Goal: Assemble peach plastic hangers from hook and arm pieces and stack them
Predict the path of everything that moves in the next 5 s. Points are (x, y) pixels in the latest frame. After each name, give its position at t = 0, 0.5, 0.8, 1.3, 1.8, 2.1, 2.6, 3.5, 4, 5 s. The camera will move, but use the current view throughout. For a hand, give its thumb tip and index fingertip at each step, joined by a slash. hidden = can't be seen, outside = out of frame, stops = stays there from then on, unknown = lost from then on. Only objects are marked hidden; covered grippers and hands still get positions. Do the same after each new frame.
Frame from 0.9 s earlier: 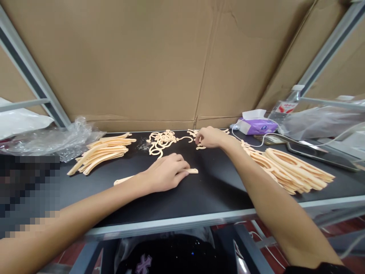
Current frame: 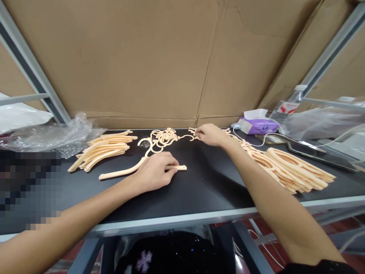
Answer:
peach notched hanger arm extension: hidden (194, 127) (190, 133) (185, 143) (186, 157) (186, 160) (186, 161) stops
left hand: (175, 168)/(178, 169) (175, 165)/(179, 167) (171, 163)/(174, 165) stops
right hand: (199, 134)/(195, 137) (196, 124)/(191, 125) (191, 130)/(186, 133) (185, 148)/(183, 152) (186, 157)/(186, 161) (187, 159)/(189, 164) stops

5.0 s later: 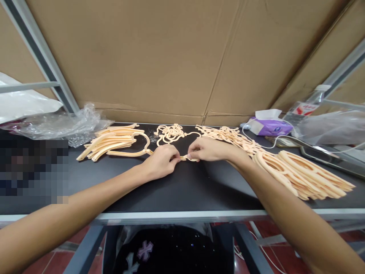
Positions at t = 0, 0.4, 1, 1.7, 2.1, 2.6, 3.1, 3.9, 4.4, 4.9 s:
peach hanger body with hook: (147, 151) (146, 151) (145, 152) (145, 151) (144, 151) (144, 149) (144, 150) (152, 154) stops
peach notched hanger arm extension: (194, 159) (192, 159) (188, 157) (188, 157) (187, 155) (192, 154) (196, 150) (212, 161) (213, 166) (214, 165)
left hand: (178, 158)/(179, 162) (177, 158)/(179, 162) (178, 158)/(177, 161) (178, 157)/(177, 159) (177, 154)/(176, 157) (176, 153)/(175, 157) (176, 153)/(176, 157) (181, 164)/(186, 167) (183, 165)/(185, 169) (186, 164)/(188, 167)
right hand: (193, 157)/(194, 163) (190, 156)/(190, 161) (190, 156)/(191, 162) (190, 156)/(192, 161) (187, 154)/(184, 158) (198, 154)/(186, 155) (201, 150)/(193, 151) (216, 138)/(212, 139) (211, 136)/(209, 138) (210, 133)/(208, 132)

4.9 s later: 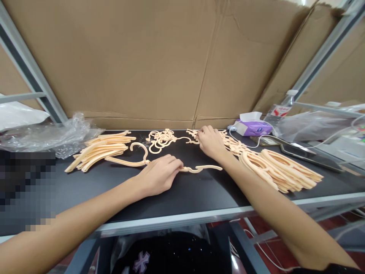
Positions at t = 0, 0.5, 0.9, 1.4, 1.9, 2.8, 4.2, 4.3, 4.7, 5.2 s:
peach hanger body with hook: (145, 162) (146, 164) (150, 163) (154, 168) (149, 163) (165, 154) (170, 150) stops
peach notched hanger arm extension: (203, 167) (203, 166) (200, 165) (198, 167) (201, 164) (213, 155) (204, 143) stops
peach notched hanger arm extension: (197, 137) (199, 131) (193, 133) (173, 143) (132, 136) (140, 143) (143, 147) stops
left hand: (178, 169)/(180, 171) (179, 168)/(181, 171) (180, 169)/(181, 172) (176, 152)/(173, 143) (136, 136)/(135, 137) (143, 144)/(141, 146) (145, 150)/(143, 153) stops
right hand: (200, 137)/(198, 136) (203, 123)/(200, 125) (200, 122)/(198, 124) (178, 134)/(179, 136) (147, 161)/(145, 162) (155, 153)/(151, 155) (149, 157)/(148, 155) (150, 155)/(149, 155) (151, 156)/(149, 155) (150, 157)/(151, 157)

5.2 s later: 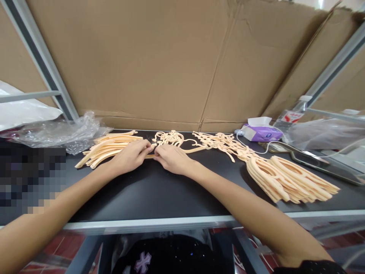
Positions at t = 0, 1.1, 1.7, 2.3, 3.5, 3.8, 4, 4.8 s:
peach notched hanger arm extension: (151, 146) hidden (144, 157) (145, 157) (145, 160) stops

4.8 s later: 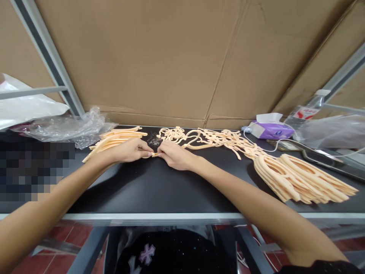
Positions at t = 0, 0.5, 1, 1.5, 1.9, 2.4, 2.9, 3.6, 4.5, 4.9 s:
peach hanger body with hook: (186, 145) (186, 145) (186, 145) (187, 145) (186, 145) (187, 145) (189, 144) (180, 111) (173, 103) (172, 103)
peach notched hanger arm extension: (223, 143) (225, 145) (226, 145) (226, 146) (226, 148) (227, 147) (228, 147) (222, 122) (217, 112) (219, 107)
peach notched hanger arm extension: (148, 156) (150, 155) (151, 155) (151, 155) (150, 155) (150, 153) (150, 150) (139, 133) (134, 129) (134, 129)
left hand: (152, 154)/(148, 159) (152, 153)/(151, 157) (152, 154)/(148, 159) (148, 154)/(148, 160) (146, 153)/(147, 159) (152, 153)/(151, 158) (155, 150)/(154, 152) (147, 132)/(146, 131) (140, 127)/(140, 127) (141, 128)/(140, 127)
right hand: (159, 154)/(161, 158) (159, 153)/(160, 158) (160, 153)/(160, 158) (159, 153)/(160, 157) (160, 152)/(160, 157) (160, 151)/(159, 155) (160, 148)/(159, 152) (159, 144)/(157, 148) (209, 116)/(208, 114) (214, 111)/(208, 110)

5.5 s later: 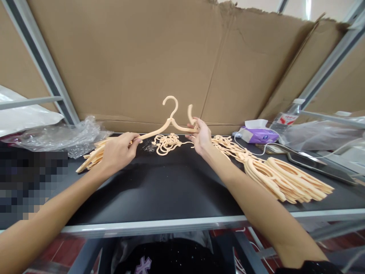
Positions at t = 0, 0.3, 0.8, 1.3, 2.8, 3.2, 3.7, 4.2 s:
peach hanger body with hook: (171, 120) (171, 121) (171, 120) (181, 114) (169, 123) (169, 123) (166, 120) (162, 126)
peach notched hanger arm extension: (190, 116) (191, 127) (191, 126) (199, 123) (191, 126) (191, 126) (188, 123) (186, 127)
peach notched hanger arm extension: hidden hidden hidden (128, 128) (145, 137) (146, 136) (143, 132) (135, 128)
left hand: (138, 138)/(138, 138) (139, 139)/(139, 137) (140, 139)/(140, 136) (143, 143)/(143, 140) (148, 148)/(146, 136) (147, 142)/(143, 147) (145, 137)/(143, 140) (135, 129)/(134, 134)
right hand: (198, 120)/(194, 119) (193, 121)/(191, 124) (193, 122)/(191, 127) (202, 121)/(199, 125) (193, 123)/(191, 128) (192, 123)/(190, 128) (192, 123)/(187, 126) (188, 129)/(187, 129)

